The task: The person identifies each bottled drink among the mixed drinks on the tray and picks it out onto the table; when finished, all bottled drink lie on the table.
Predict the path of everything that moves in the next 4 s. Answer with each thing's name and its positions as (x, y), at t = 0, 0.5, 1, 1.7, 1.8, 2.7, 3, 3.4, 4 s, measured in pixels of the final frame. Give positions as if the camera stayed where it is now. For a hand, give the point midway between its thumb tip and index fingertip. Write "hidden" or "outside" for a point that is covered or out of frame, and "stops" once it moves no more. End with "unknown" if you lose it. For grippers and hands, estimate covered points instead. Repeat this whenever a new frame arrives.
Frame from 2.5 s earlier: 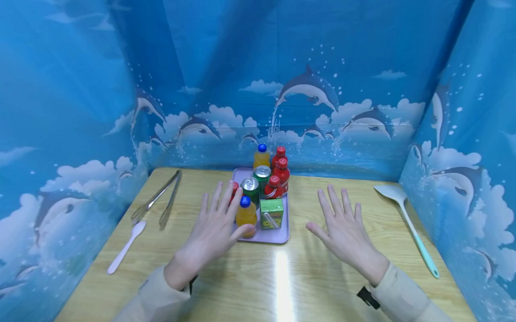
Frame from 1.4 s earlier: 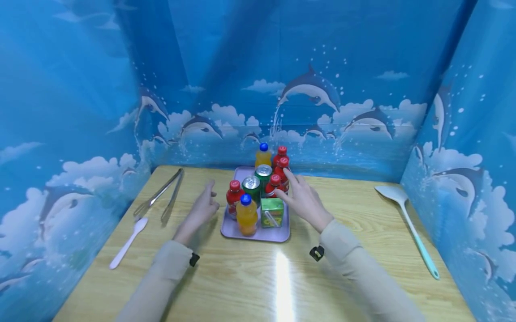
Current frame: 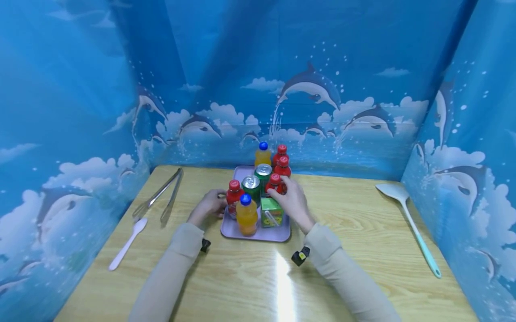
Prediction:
red drink bottle: (274, 187) (274, 187) (274, 185) (290, 178) (294, 177) (315, 168) stops
right hand: (271, 184) (271, 183) (272, 178) (289, 166) (294, 164) (318, 156) (319, 155) stops

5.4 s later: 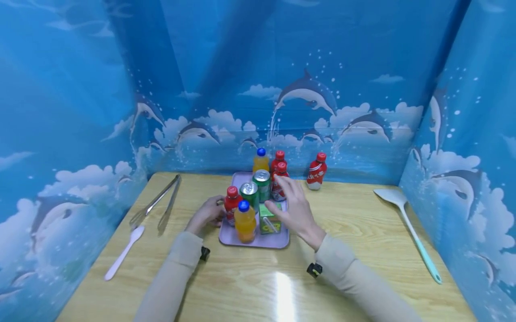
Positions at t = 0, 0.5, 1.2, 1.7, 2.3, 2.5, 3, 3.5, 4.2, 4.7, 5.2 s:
orange drink bottle with blue cap: (245, 222) (245, 222) (245, 222) (243, 222) (244, 216) (247, 213) (266, 201) (296, 187) (326, 178) (338, 173) (341, 171)
right hand: (269, 188) (246, 210) (243, 214) (239, 215) (242, 210) (243, 207) (264, 190) (298, 174) (330, 162) (342, 159) (344, 158)

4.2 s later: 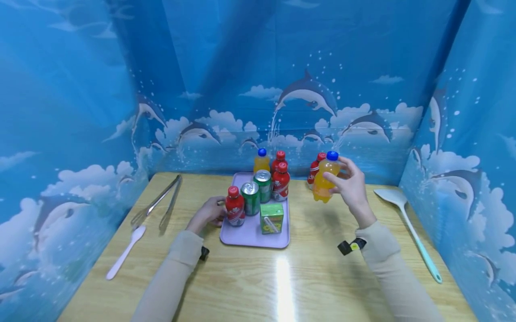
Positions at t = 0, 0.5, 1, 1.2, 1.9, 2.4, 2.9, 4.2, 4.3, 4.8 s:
orange drink bottle with blue cap: (327, 178) (338, 173) stops
right hand: (330, 162) (343, 160) (345, 159) (344, 160) (342, 162) (345, 161) (334, 153) (281, 176) stops

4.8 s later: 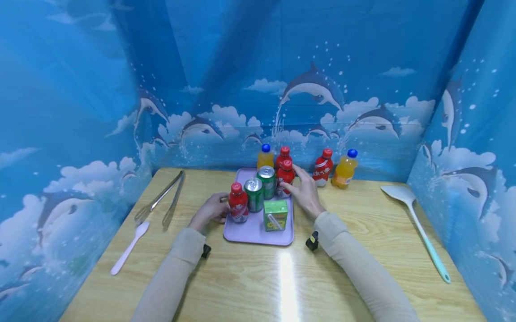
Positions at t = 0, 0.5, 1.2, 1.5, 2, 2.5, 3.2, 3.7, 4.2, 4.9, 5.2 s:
red drink bottle: (285, 178) (286, 177) (294, 173) (300, 173) (316, 176) (324, 183) (328, 185) stops
right hand: (286, 173) (286, 172) (294, 167) (301, 166) (317, 169) (327, 175) (330, 178) (330, 179) (335, 162) (299, 153) (293, 154)

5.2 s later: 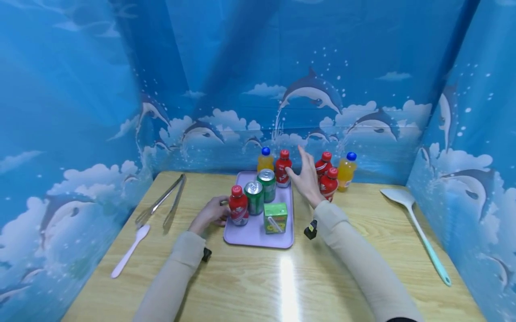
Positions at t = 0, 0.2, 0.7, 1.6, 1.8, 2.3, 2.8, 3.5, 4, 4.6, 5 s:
red drink bottle: (284, 168) (284, 168) (284, 168) (284, 168) (285, 168) (285, 166) (287, 164) (293, 162) (307, 156) (342, 150) (359, 154)
right hand: (292, 156) (290, 157) (286, 161) (284, 163) (285, 164) (285, 161) (287, 159) (294, 154) (309, 147) (345, 140) (360, 145)

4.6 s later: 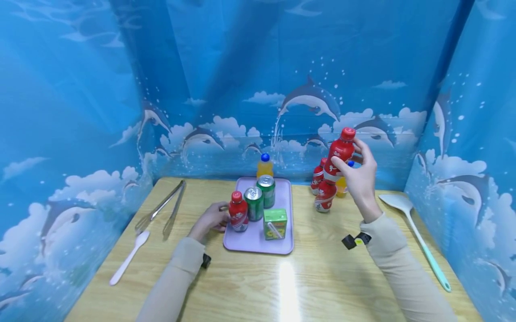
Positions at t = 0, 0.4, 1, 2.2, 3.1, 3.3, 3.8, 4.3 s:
red drink bottle: (339, 155) (356, 159) (359, 175) (350, 193) stops
right hand: (343, 145) (358, 150) (363, 166) (354, 186) (354, 187) (355, 181) (286, 179) (247, 198)

